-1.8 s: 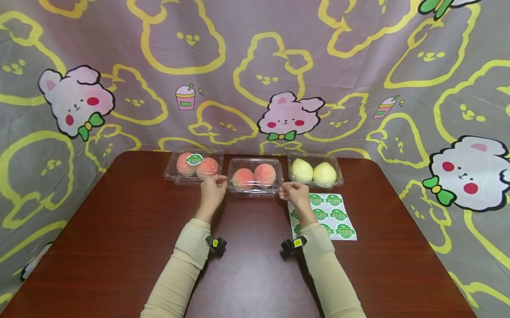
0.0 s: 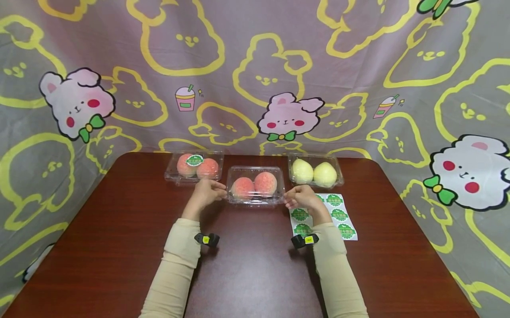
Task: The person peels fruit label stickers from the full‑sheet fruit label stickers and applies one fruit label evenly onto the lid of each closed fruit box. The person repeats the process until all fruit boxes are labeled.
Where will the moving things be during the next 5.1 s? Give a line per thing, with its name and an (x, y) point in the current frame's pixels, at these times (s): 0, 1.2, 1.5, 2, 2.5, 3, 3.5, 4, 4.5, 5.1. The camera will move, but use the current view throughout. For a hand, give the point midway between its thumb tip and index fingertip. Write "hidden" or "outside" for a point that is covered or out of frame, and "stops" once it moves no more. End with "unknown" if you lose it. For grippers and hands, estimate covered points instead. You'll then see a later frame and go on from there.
clear plastic box of two peaches: (256, 185) (255, 186) (255, 186) (256, 190) (255, 193) (256, 197) (256, 200) stops
right hand: (285, 197) (284, 188) (284, 188) (285, 192) (285, 196) (286, 200) (286, 203) (285, 205) (286, 203) (297, 198)

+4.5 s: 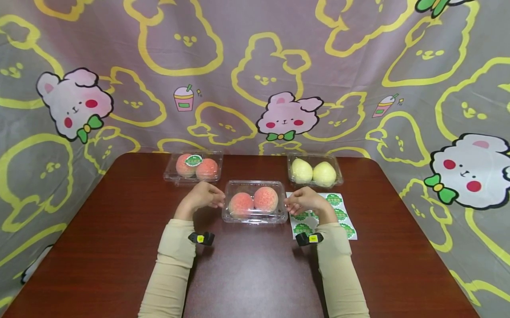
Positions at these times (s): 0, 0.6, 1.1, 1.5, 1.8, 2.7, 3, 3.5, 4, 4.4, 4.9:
right hand: (285, 203) (297, 198) (310, 194) (319, 194) (327, 193) (339, 195) (338, 198) (335, 202) (335, 202) (336, 199) (339, 196)

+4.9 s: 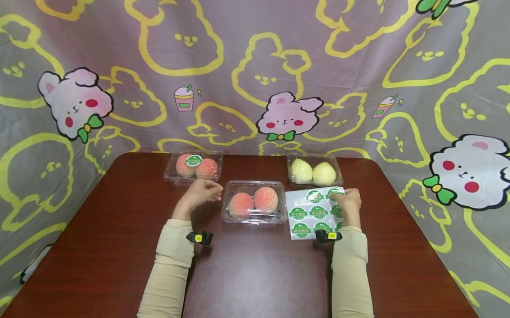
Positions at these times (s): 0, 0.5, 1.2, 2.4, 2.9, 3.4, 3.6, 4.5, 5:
white sheet of green fruit labels: (319, 213) (319, 211) (319, 207) (319, 194) (320, 188) (323, 182) (322, 180) (317, 174) (305, 174)
green fruit label sticker: (315, 196) (316, 195) (315, 189) (317, 177) (320, 172) (322, 166) (322, 164) (318, 158) (307, 159)
left hand: (221, 190) (220, 188) (221, 188) (222, 181) (223, 179) (223, 177) (226, 177) (227, 175) (230, 175)
right hand: (338, 196) (339, 194) (338, 186) (339, 177) (342, 173) (345, 170) (345, 169) (343, 164) (330, 163)

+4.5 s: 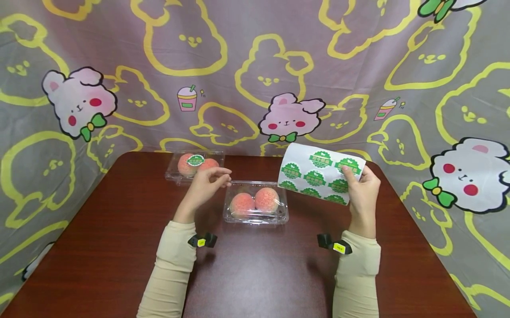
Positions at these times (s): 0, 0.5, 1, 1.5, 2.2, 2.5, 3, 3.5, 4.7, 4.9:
white sheet of green fruit labels: (319, 175) (307, 175) (296, 176) (284, 177) (278, 179) (277, 180) (271, 182) (262, 186) (261, 192) (261, 193)
green fruit label sticker: (320, 159) (309, 160) (297, 161) (286, 163) (280, 167) (278, 166) (272, 168) (262, 172) (258, 175) (257, 175)
left hand: (229, 175) (232, 175) (239, 177) (245, 177) (242, 176) (237, 169) (241, 170) (245, 170) (250, 175) (249, 176)
right hand: (345, 165) (332, 165) (321, 164) (310, 167) (304, 170) (302, 170) (295, 172) (286, 176) (282, 177) (281, 177)

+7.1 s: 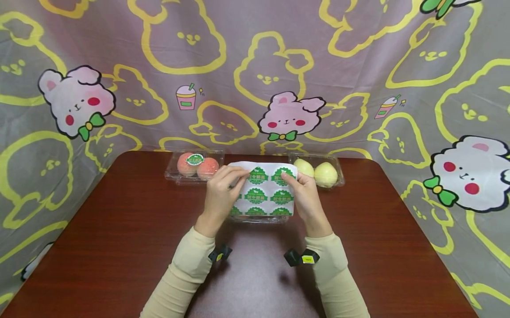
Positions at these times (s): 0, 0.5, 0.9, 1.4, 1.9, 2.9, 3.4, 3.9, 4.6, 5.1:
white sheet of green fruit labels: (259, 190) (261, 190) (262, 192) (262, 192) (262, 192) (264, 188) (266, 187) (266, 187) (252, 188) (231, 193)
green fruit label sticker: (257, 176) (260, 177) (261, 179) (263, 178) (265, 178) (267, 181) (268, 182) (261, 180) (238, 167) (222, 163)
left hand: (248, 173) (251, 176) (252, 177) (254, 180) (255, 182) (257, 184) (259, 185) (253, 182) (229, 171) (211, 167)
right hand: (280, 175) (283, 174) (285, 175) (286, 174) (286, 174) (289, 172) (292, 171) (291, 171) (275, 171) (257, 180)

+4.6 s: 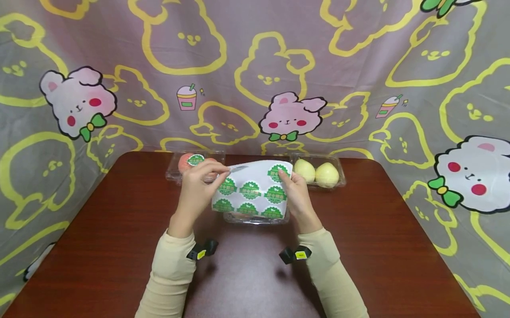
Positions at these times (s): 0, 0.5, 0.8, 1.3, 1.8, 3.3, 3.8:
white sheet of green fruit labels: (252, 189) (231, 194) (220, 194) (202, 206) (192, 207) (185, 215) (185, 215)
green fruit label sticker: (238, 168) (222, 164) (217, 162) (212, 161) (210, 161) (220, 165) (224, 166)
left hand: (230, 172) (211, 168) (205, 166) (201, 164) (199, 165) (210, 167) (214, 168)
right hand: (276, 171) (258, 181) (244, 182) (221, 190) (212, 189) (247, 188) (261, 185)

